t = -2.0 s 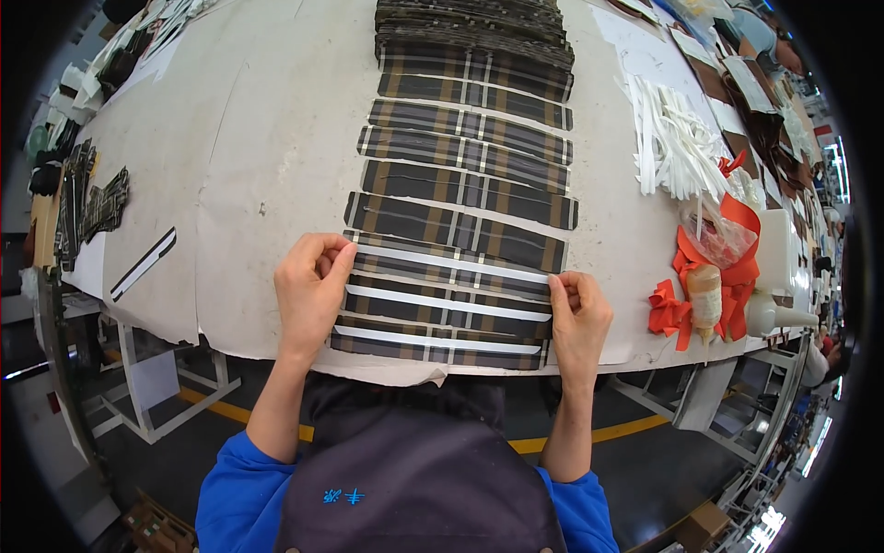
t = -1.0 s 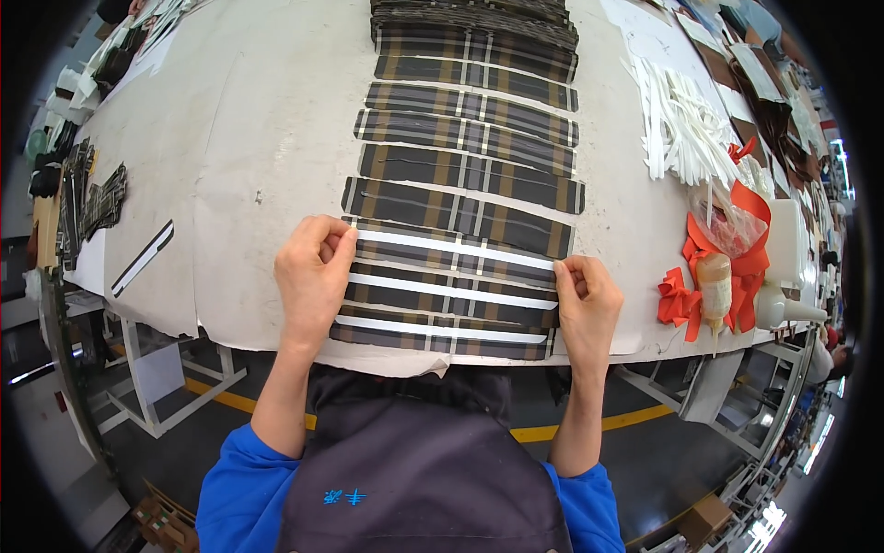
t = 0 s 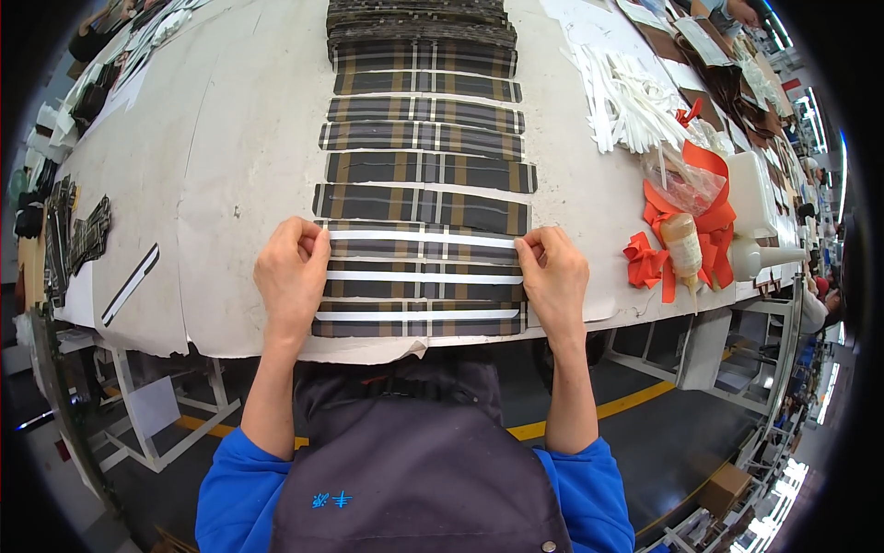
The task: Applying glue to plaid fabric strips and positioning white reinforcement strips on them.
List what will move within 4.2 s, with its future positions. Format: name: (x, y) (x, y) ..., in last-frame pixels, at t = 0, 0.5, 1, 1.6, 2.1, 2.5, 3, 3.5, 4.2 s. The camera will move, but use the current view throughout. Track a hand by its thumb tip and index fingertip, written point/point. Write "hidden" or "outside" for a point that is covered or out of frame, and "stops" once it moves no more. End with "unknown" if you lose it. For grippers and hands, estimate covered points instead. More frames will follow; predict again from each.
white reinforcement strip: (423, 236) (424, 230) (433, 225) (418, 223) (403, 227) (384, 234) (376, 233) (402, 228) (412, 225)
left hand: (322, 234)/(316, 241) (321, 236)/(316, 240) (318, 237)/(313, 236) (321, 238)/(316, 237) (321, 238)/(317, 239) (324, 237)/(317, 239) (397, 278)/(398, 242) (383, 276)/(380, 242) (419, 274)/(415, 237)
right hand: (523, 242)/(528, 247) (542, 239)/(533, 225) (537, 254)/(530, 238) (508, 274)/(496, 243) (500, 268)/(494, 242) (446, 269)/(424, 234) (438, 272)/(416, 236) (490, 279)/(475, 243) (456, 279)/(439, 241)

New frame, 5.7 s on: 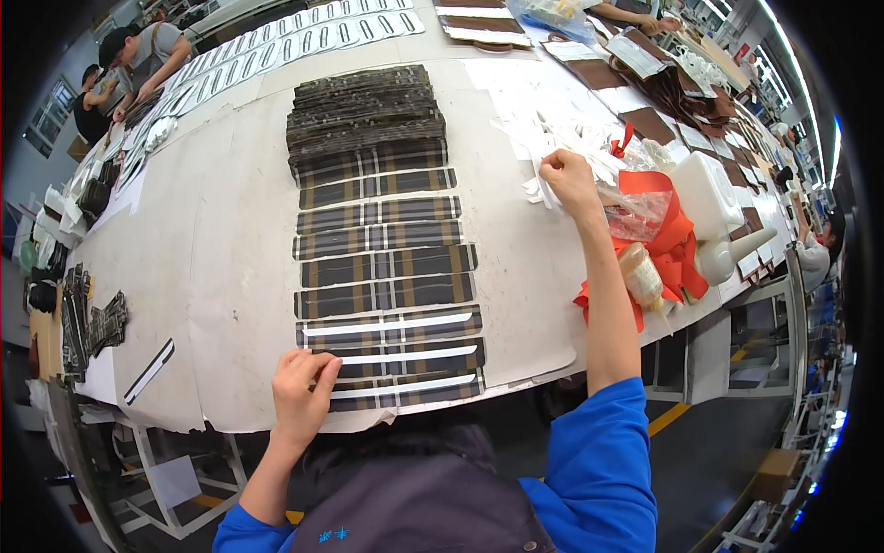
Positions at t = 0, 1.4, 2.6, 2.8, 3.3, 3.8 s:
white reinforcement strip: hidden (523, 261) (411, 317) (404, 293) (390, 339) (386, 300)
left hand: (340, 360)/(336, 362) (508, 246)/(512, 259) (367, 318)/(374, 267) (377, 313)/(385, 280) (337, 353)/(348, 354) (311, 307)/(312, 312)
right hand: (543, 169)/(546, 171) (536, 219)/(528, 238) (420, 338)/(417, 344) (413, 300)/(405, 300) (466, 319)/(456, 314) (471, 285)/(473, 289)

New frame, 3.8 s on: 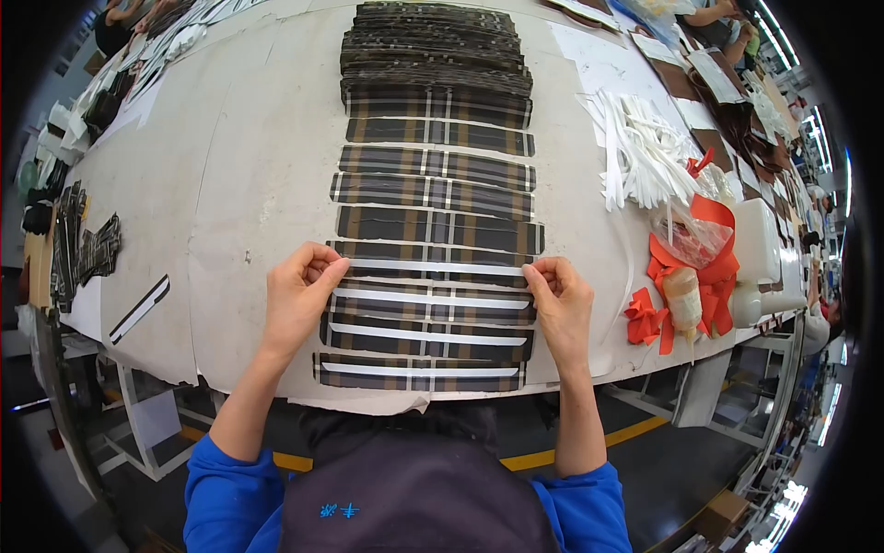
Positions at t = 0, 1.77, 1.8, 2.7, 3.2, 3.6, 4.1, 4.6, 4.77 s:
white reinforcement strip: (626, 260) (626, 260) (626, 260) (626, 260) (626, 260) (626, 260) (628, 265) (490, 349) (450, 316)
left hand: (344, 261)/(342, 265) (335, 254)/(331, 256) (336, 254)/(332, 257) (391, 291)/(413, 261) (351, 303)/(374, 267) (351, 292)/(362, 266) (341, 287)/(352, 265) (447, 290)/(457, 290) (369, 267)/(377, 268)
right hand: (531, 269)/(530, 272) (524, 263)/(534, 271) (524, 262)/(535, 271) (475, 285)/(451, 265) (475, 288)/(451, 265) (527, 298)/(516, 270) (628, 244)/(635, 242) (506, 342)/(499, 336) (525, 322)/(519, 317)

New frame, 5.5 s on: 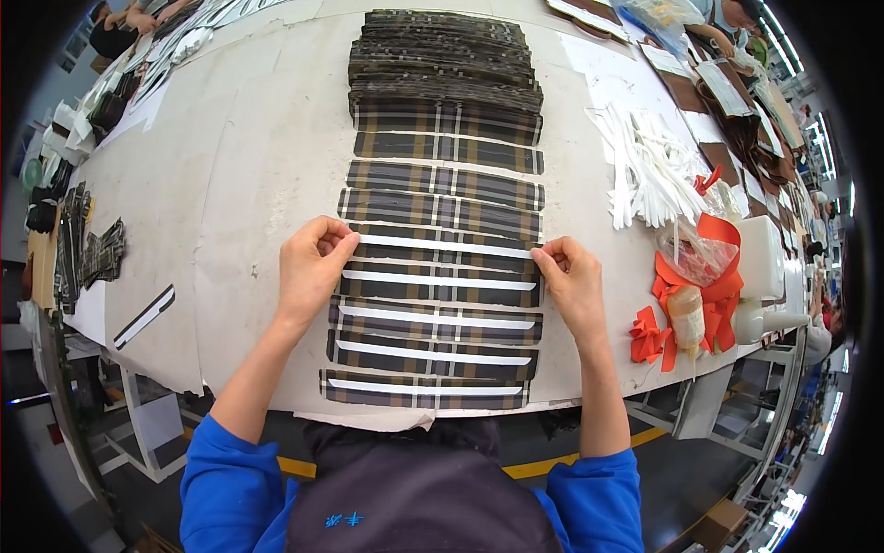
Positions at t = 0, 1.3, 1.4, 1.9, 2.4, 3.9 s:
left hand: (353, 234)/(349, 236) (355, 235)/(348, 239) (354, 235)/(347, 238) (352, 232)/(345, 235) (354, 228)/(344, 226) (378, 284)/(392, 275)
right hand: (537, 253)/(541, 257) (540, 254)/(545, 257) (539, 253)/(545, 257) (536, 250)/(542, 255) (560, 245)/(564, 238) (623, 252)/(629, 249)

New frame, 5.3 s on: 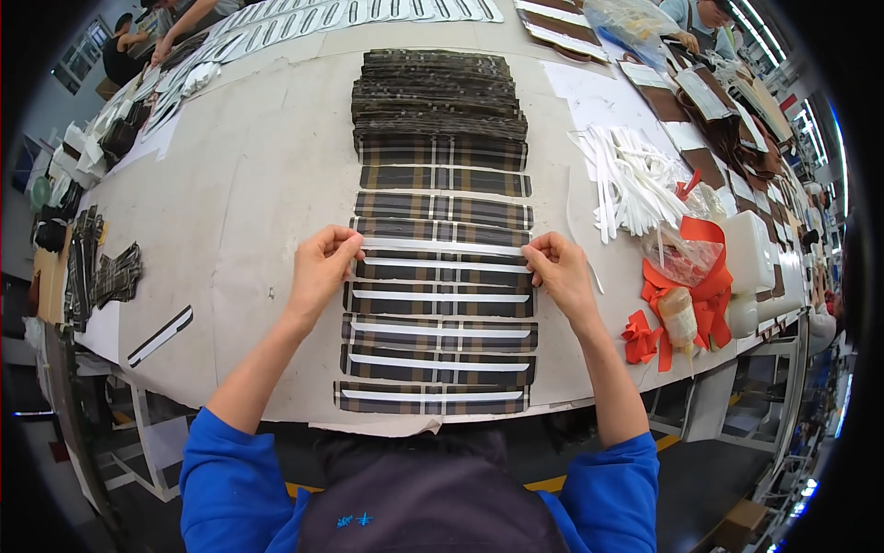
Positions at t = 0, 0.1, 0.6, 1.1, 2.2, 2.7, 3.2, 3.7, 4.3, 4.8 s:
white reinforcement strip: (443, 247) (443, 237) (441, 233) (438, 233) (442, 232) (441, 234) (444, 233) (433, 231) (443, 233) (443, 233)
white reinforcement strip: (570, 229) (570, 229) (570, 229) (570, 229) (570, 229) (570, 229) (570, 229) (570, 229) (585, 216) (470, 266)
left hand: (360, 237)/(362, 241) (360, 230)/(360, 235) (358, 230)/(354, 232) (359, 230)/(355, 233) (356, 228)/(350, 232) (358, 226)/(348, 227) (397, 250)/(421, 230) (360, 265)/(380, 233) (382, 260)/(391, 246) (435, 229)/(447, 233)
right hand: (525, 248)/(527, 254) (526, 241)/(529, 249) (526, 243)/(532, 247) (529, 245)/(534, 247) (525, 242)/(532, 245) (539, 236)/(539, 228) (481, 257)/(458, 239) (486, 257)/(463, 237) (582, 242)/(589, 237) (529, 310)/(524, 309)

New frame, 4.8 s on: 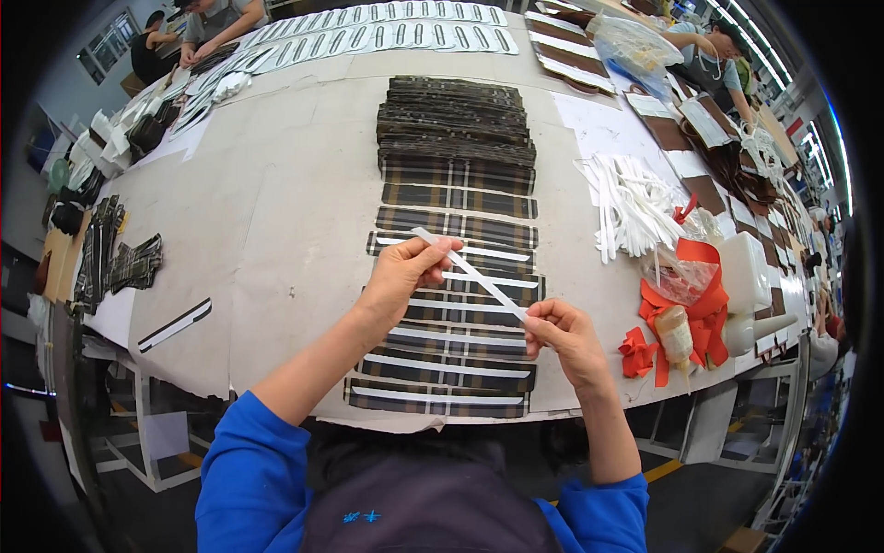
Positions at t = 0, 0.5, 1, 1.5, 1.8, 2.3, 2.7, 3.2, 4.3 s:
white reinforcement strip: (478, 276) (464, 264) (458, 219) (457, 209) (457, 212) (455, 208) (454, 208) (459, 210) (454, 218)
left hand: (448, 242)/(458, 247) (386, 251)/(399, 254) (385, 220)/(385, 225) (383, 217)/(380, 222) stops
right hand: (530, 320)/(525, 319) (552, 271)/(542, 268) (533, 241)/(531, 242) (533, 237)/(534, 245) (530, 237)/(532, 243) (530, 239)/(534, 244) (532, 240)/(537, 245) (531, 241)/(535, 244) (535, 237)/(540, 235)

